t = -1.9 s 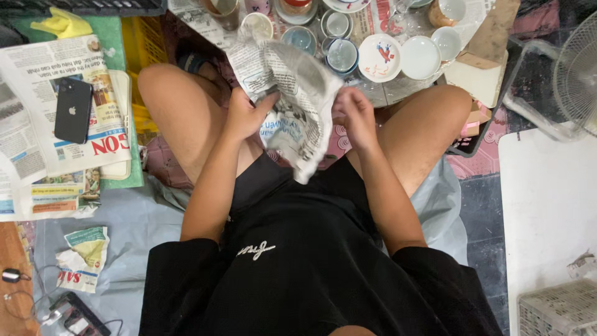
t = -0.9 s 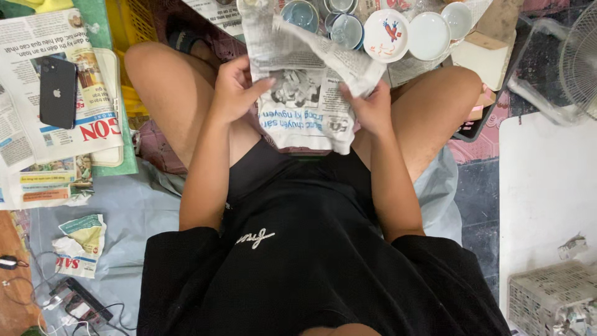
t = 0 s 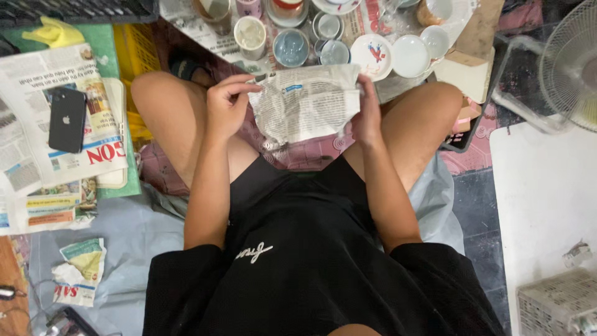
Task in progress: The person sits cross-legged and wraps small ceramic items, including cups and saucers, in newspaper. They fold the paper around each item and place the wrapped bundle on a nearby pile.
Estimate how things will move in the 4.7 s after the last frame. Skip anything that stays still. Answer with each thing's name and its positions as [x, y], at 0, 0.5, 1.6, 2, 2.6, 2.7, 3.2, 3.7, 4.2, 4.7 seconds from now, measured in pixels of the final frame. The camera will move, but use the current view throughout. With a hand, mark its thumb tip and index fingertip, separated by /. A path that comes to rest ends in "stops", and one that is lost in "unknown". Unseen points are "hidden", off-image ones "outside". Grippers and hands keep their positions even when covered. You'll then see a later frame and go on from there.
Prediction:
newspaper sheet with blue headline: [306, 103] [274, 118] [283, 116] [294, 101] [289, 95] [290, 104] [291, 114] [299, 113] [302, 143] [300, 134]
left hand: [245, 95]/[258, 87] [248, 95]/[259, 86] [260, 94]/[257, 89] [276, 100]/[267, 72] [274, 98]/[273, 89] [274, 99]/[272, 88] [272, 103]/[273, 102] [273, 115]/[280, 92] [300, 123]/[300, 117] [288, 116]/[289, 122]
right hand: [372, 94]/[353, 76] [327, 121]/[318, 89] [310, 121]/[312, 107] [318, 100]/[319, 96] [317, 102]/[318, 95] [317, 103]/[319, 96] [329, 97]/[320, 96] [318, 99]/[325, 89] [320, 117]/[319, 112] [314, 109]/[315, 112]

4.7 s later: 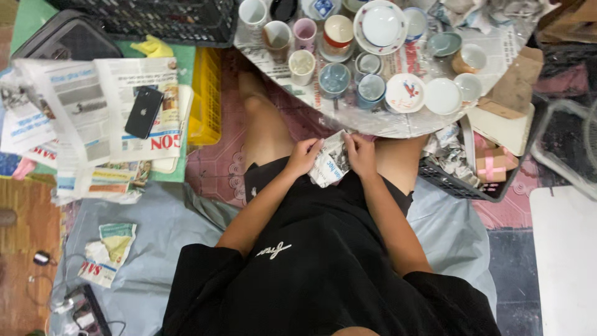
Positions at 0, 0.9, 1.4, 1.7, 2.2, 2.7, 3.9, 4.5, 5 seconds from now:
newspaper sheet with blue headline: [329, 160] [322, 139] [328, 145] [326, 147] [326, 157] [330, 159] [335, 154] [330, 148] [285, 92]
left hand: [320, 143]/[321, 148] [315, 141]/[314, 135] [313, 142]/[315, 136] [306, 143]/[314, 145] [317, 148]/[319, 139] [321, 156]/[320, 150] [325, 153]/[328, 144] [320, 145]/[321, 144] [264, 92]/[264, 83]
right hand: [344, 139]/[346, 141] [333, 144]/[334, 137] [339, 142]/[342, 136] [346, 139]/[344, 139] [329, 149]/[335, 129] [334, 149]/[334, 144] [337, 155]/[338, 138] [338, 149]/[338, 152] [353, 135]/[348, 132]

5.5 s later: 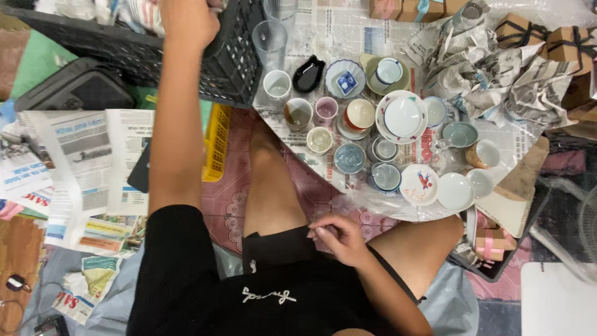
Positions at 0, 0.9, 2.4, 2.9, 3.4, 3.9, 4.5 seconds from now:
crumpled newspaper sheet with blue headline: [450, 78] [450, 78] [457, 80] [413, 162] [323, 221] [307, 246] [307, 234]
right hand: [319, 232]/[314, 229] [397, 190]/[403, 176] [442, 98]/[496, 68] [410, 175]/[434, 154] [313, 249]/[336, 217] [331, 246]/[324, 238] [337, 234]/[340, 233]

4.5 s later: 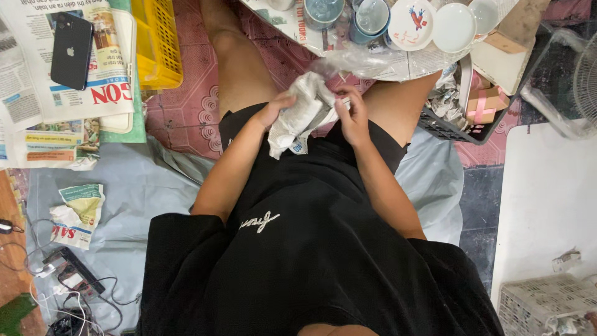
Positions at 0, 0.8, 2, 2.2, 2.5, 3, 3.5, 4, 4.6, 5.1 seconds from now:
crumpled newspaper sheet with blue headline: [302, 114] [315, 105] [342, 101] [340, 101] [338, 102] [339, 76] [326, 84] [287, 66] [296, 123] [294, 93]
left hand: [295, 99]/[307, 93] [299, 85]/[311, 93] [329, 107]/[334, 116] [329, 107]/[333, 115] [327, 107]/[331, 115] [316, 81]/[326, 77] [294, 72]/[309, 66] [240, 88]/[266, 81] [302, 121]/[299, 117] [268, 97]/[270, 94]
right hand: [334, 103]/[337, 103] [320, 123]/[323, 117] unknown

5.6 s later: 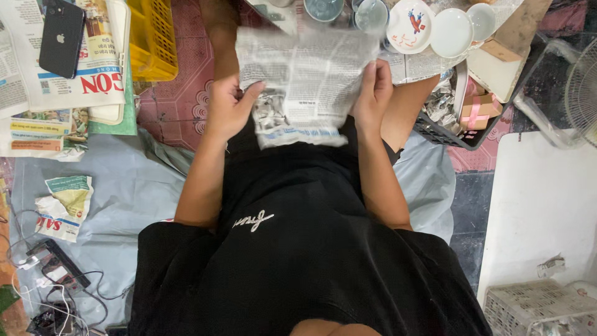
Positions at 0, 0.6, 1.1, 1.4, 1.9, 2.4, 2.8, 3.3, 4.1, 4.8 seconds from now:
crumpled newspaper sheet with blue headline: [303, 89] [301, 99] [308, 120] [313, 124] [302, 126] [305, 111] [293, 113] [296, 135] [303, 133] [304, 103]
left hand: [263, 84]/[264, 80] [263, 86]/[265, 76] [256, 101]/[264, 105] [246, 99]/[260, 103] [266, 93]/[263, 73] [262, 83]/[259, 81] [247, 76]/[246, 72] [297, 104]/[296, 97] [298, 118]/[294, 101] [294, 90]/[296, 83]
right hand: [369, 66]/[361, 69] [349, 84]/[354, 70] [356, 87]/[357, 88] [366, 98]/[358, 105] [347, 113]/[349, 104] [341, 115]/[360, 79] [347, 100]/[345, 93] [337, 113]/[340, 101] [350, 94]/[346, 89] [325, 92]/[322, 82]

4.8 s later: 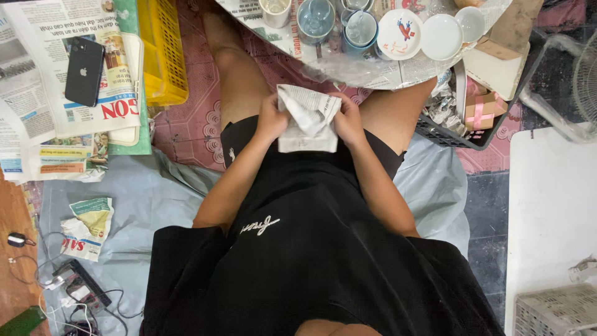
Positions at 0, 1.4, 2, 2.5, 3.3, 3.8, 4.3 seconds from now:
crumpled newspaper sheet with blue headline: [308, 118] [313, 119] [307, 104] [309, 108] [319, 105] [314, 117] [315, 119]
left hand: [297, 106]/[298, 100] [287, 107]/[295, 113] [291, 101]/[291, 94] [287, 104]/[290, 103] [300, 110]/[301, 98] [306, 112]/[307, 107] [309, 114]/[310, 110]
right hand: [327, 106]/[324, 97] [342, 100]/[337, 91] [325, 107]/[322, 102] [331, 105]/[325, 101] [334, 100]/[340, 85] [332, 100]/[333, 95] [335, 99]/[333, 90]

